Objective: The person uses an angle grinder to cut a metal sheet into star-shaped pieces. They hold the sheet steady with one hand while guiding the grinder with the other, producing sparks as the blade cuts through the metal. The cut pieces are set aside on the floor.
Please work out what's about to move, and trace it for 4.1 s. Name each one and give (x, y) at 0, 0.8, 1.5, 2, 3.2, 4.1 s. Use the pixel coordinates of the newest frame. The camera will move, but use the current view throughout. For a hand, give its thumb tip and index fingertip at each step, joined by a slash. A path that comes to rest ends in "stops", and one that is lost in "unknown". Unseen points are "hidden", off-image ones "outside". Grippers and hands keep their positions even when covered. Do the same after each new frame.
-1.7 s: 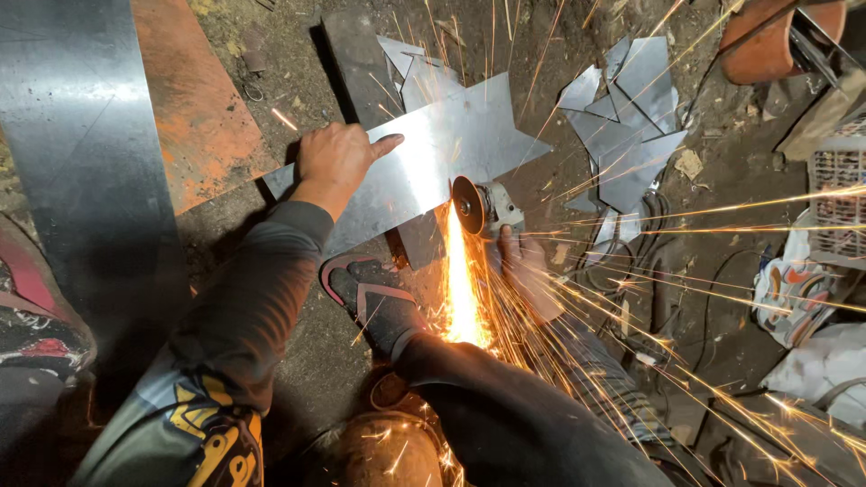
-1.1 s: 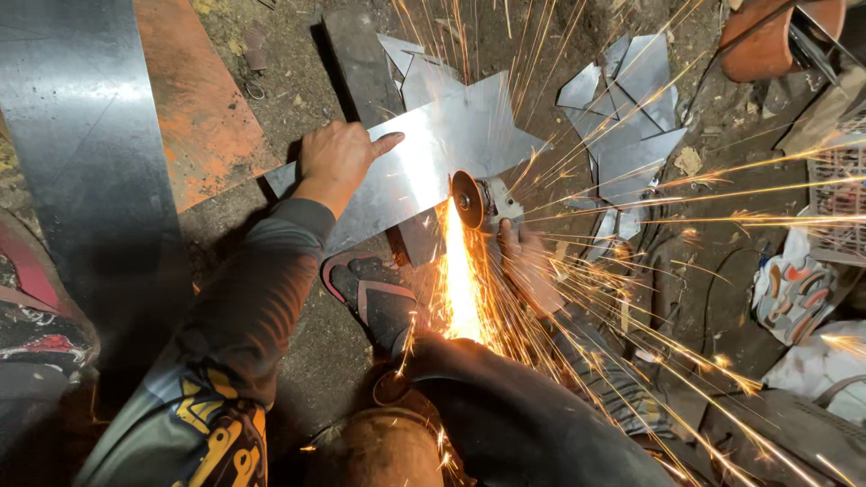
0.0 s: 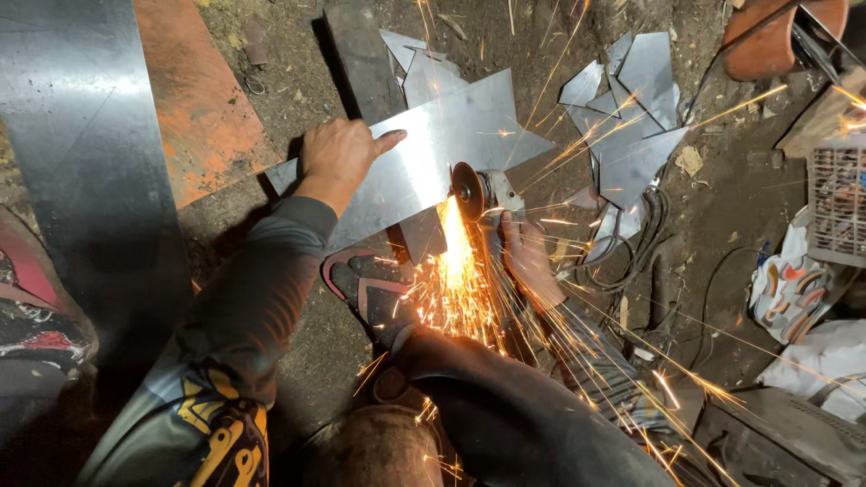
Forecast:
right hand: (506, 217)/(505, 235) (504, 212)/(499, 220) (500, 209)/(504, 212) (500, 209)/(506, 231) (497, 205)/(499, 217) (499, 203)/(498, 211)

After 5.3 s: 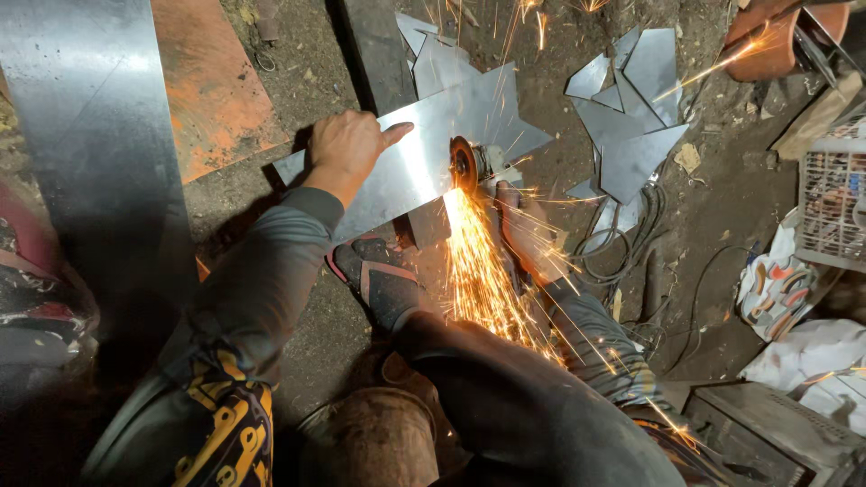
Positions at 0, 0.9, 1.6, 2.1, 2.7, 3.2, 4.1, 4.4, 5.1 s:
angle grinder: (498, 188) (511, 247) (509, 244) (508, 239) (502, 243) (504, 239) (504, 228) stops
right hand: (503, 191)/(512, 211) (519, 240)/(533, 258) (516, 240)/(526, 255) (517, 235)/(515, 249) (511, 237)/(516, 252) (514, 236)/(521, 249) (512, 227)/(513, 242) stops

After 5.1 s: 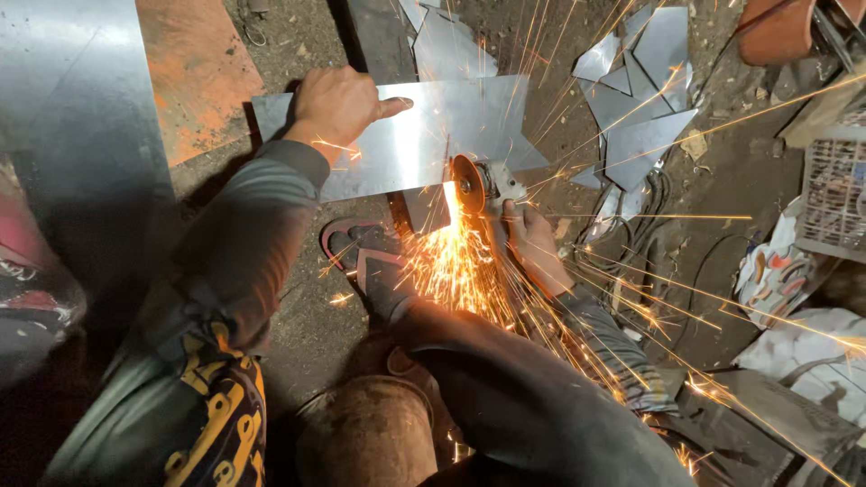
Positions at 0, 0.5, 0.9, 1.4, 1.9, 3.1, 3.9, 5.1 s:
angle grinder: (501, 207) (499, 202) (497, 201) (497, 194) (496, 193) (494, 189) (493, 185) (506, 199)
right hand: (508, 206)/(514, 223) (508, 199)/(511, 211) (505, 197)/(511, 211) (506, 190)/(507, 206) (505, 191)/(506, 202) (501, 184)/(506, 199) (502, 181)/(506, 193) (519, 192)/(524, 213)

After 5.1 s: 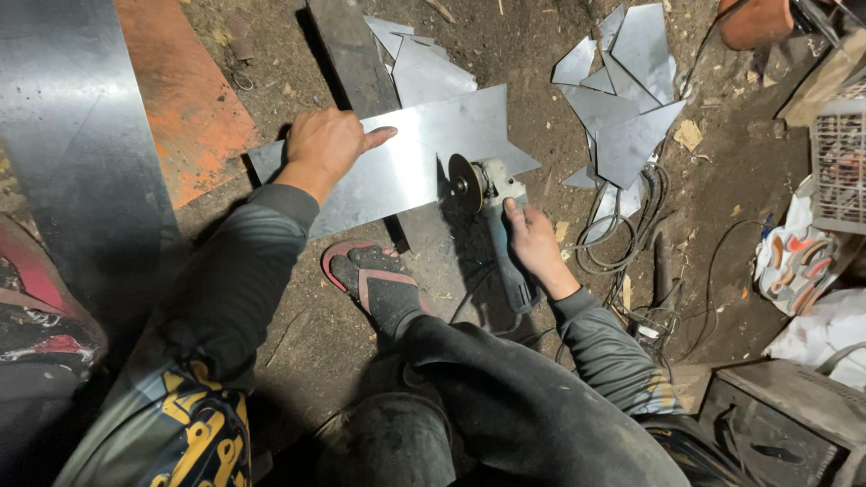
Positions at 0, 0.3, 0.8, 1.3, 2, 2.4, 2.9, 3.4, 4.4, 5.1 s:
angle grinder: (499, 211) (494, 210) (514, 207) (613, 238) (592, 234) (590, 235) (567, 231) (562, 236) (522, 205) (519, 196)
notched metal sheet: (395, 160) (397, 160) (395, 161) (449, 145) (487, 126) (507, 122) (432, 95) (424, 108) (430, 125) (430, 128)
left hand: (394, 137)/(340, 151) (397, 139)/(342, 151) (390, 136)/(340, 151) (467, 192)/(464, 178) (528, 86)/(514, 87) (525, 86)/(514, 72) (399, 52)/(390, 52) (371, 125)/(340, 143) (393, 194)/(370, 197) (398, 195)/(369, 201)
right hand: (511, 204)/(519, 223) (501, 200)/(508, 216) (536, 205)/(526, 212) (643, 234)/(622, 262) (622, 237)/(595, 255) (619, 239)/(587, 250) (597, 232)/(578, 254) (585, 236)/(571, 254) (532, 202)/(532, 204) (529, 193)/(527, 191)

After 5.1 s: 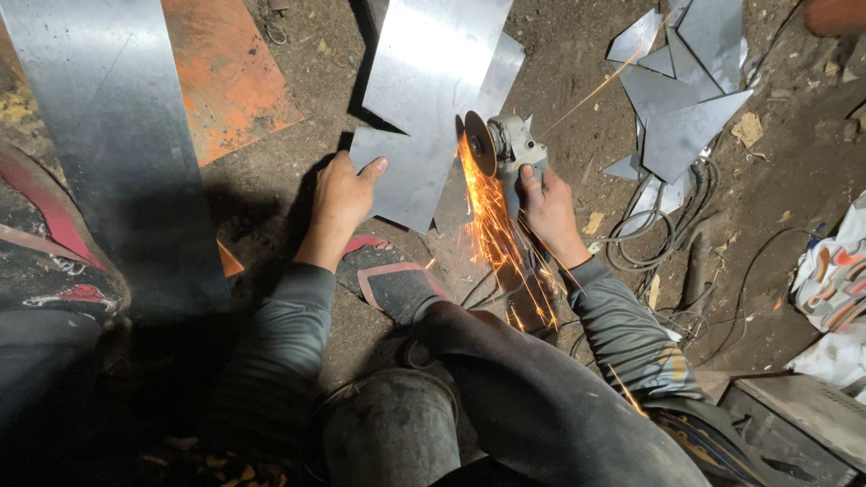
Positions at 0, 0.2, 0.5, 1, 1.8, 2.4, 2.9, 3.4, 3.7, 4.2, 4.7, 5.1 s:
angle grinder: (516, 173) (514, 171) (513, 166) (511, 163) (512, 161) (510, 159) (511, 160) (509, 162) (510, 157) stops
right hand: (525, 170)/(526, 169) (526, 168)/(525, 175) (524, 163)/(520, 178) (520, 162)/(517, 175) (515, 163)/(514, 173) (521, 158)/(518, 168) (519, 156)/(516, 167) (519, 158)/(522, 170) (520, 154)/(517, 170) stops

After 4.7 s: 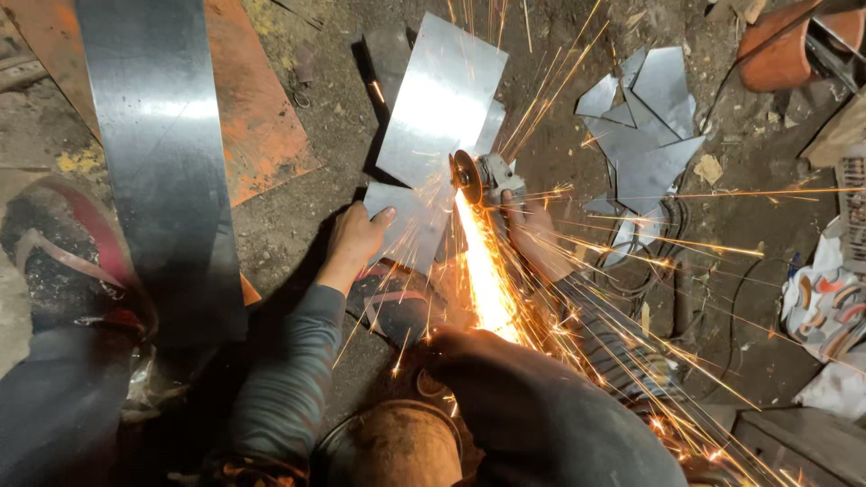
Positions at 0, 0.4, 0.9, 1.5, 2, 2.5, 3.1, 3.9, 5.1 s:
angle grinder: (499, 198) (500, 195) (499, 195) (500, 192) (498, 191) (499, 188) (498, 184) (497, 181) (496, 177)

